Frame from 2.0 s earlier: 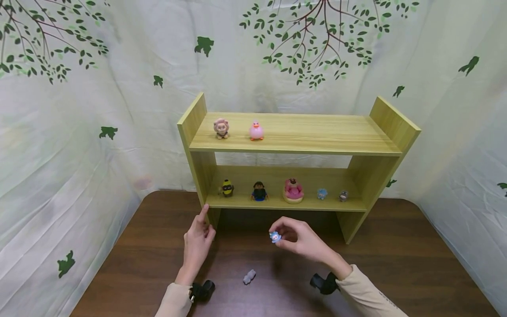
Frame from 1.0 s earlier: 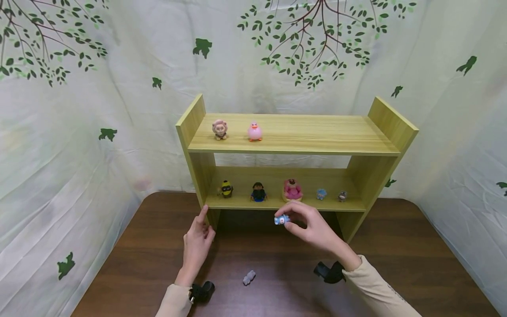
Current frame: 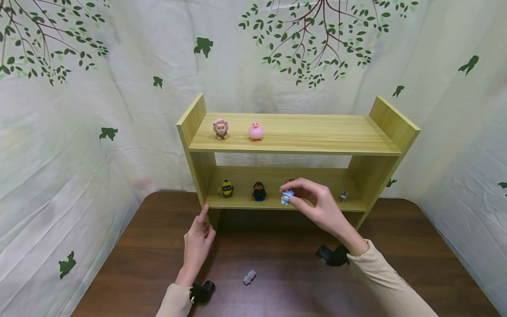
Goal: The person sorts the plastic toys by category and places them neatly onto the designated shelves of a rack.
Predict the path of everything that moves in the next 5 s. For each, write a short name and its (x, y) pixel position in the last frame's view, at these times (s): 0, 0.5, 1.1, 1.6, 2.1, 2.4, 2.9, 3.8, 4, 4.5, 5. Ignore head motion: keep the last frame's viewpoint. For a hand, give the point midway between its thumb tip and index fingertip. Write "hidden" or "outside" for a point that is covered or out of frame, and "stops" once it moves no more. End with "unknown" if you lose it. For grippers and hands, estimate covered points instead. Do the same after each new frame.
small blue and white toy figure: (287, 197) (291, 184) (294, 168) (297, 154) (302, 142) (304, 136) stops
right hand: (279, 195) (283, 181) (287, 165) (290, 152) (294, 140) (296, 134) (296, 127) (292, 129) (294, 128) (301, 123) (309, 126)

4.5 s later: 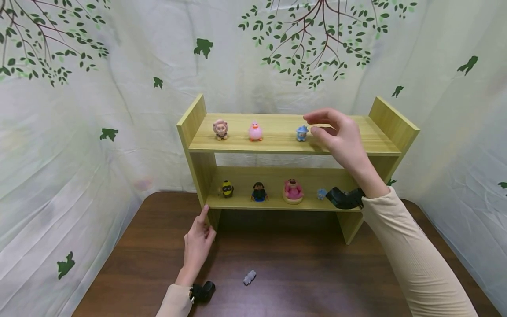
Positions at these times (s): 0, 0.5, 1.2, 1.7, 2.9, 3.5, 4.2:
right hand: (301, 123) (308, 126) (311, 140) (311, 149) (293, 182) (279, 200) (263, 226)

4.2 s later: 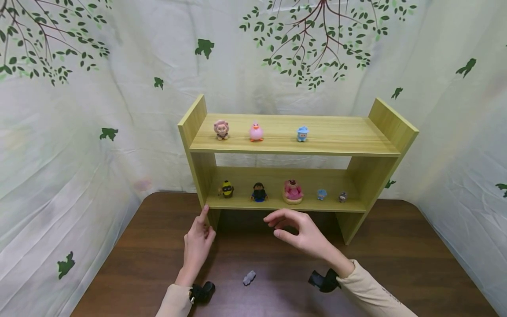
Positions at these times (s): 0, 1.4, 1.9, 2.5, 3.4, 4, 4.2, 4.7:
small gray animal toy figure: (250, 277) (250, 277) (250, 277) (249, 277) (250, 278) (257, 267) (261, 262) (269, 251)
right hand: (264, 226) (248, 264) (244, 271) (242, 278) (243, 277) (250, 262) (252, 258) (259, 246)

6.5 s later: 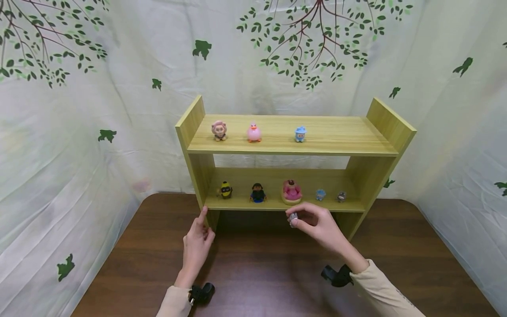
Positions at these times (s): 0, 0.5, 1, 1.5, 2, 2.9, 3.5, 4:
small gray animal toy figure: (292, 219) (301, 210) (309, 200) (314, 190) (325, 174) (341, 149) (348, 137) (350, 134)
right hand: (282, 218) (291, 208) (298, 197) (304, 189) (315, 172) (332, 147) (339, 133) (340, 128)

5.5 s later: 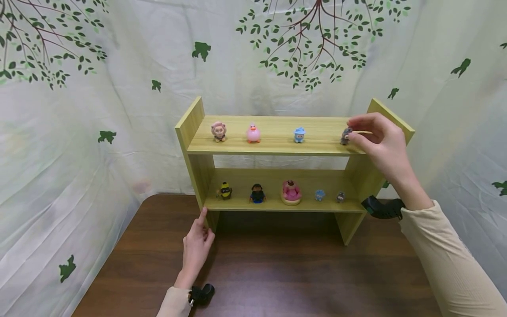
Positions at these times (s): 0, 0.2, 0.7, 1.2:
right hand: (341, 129) (347, 129) (359, 142) (359, 165)

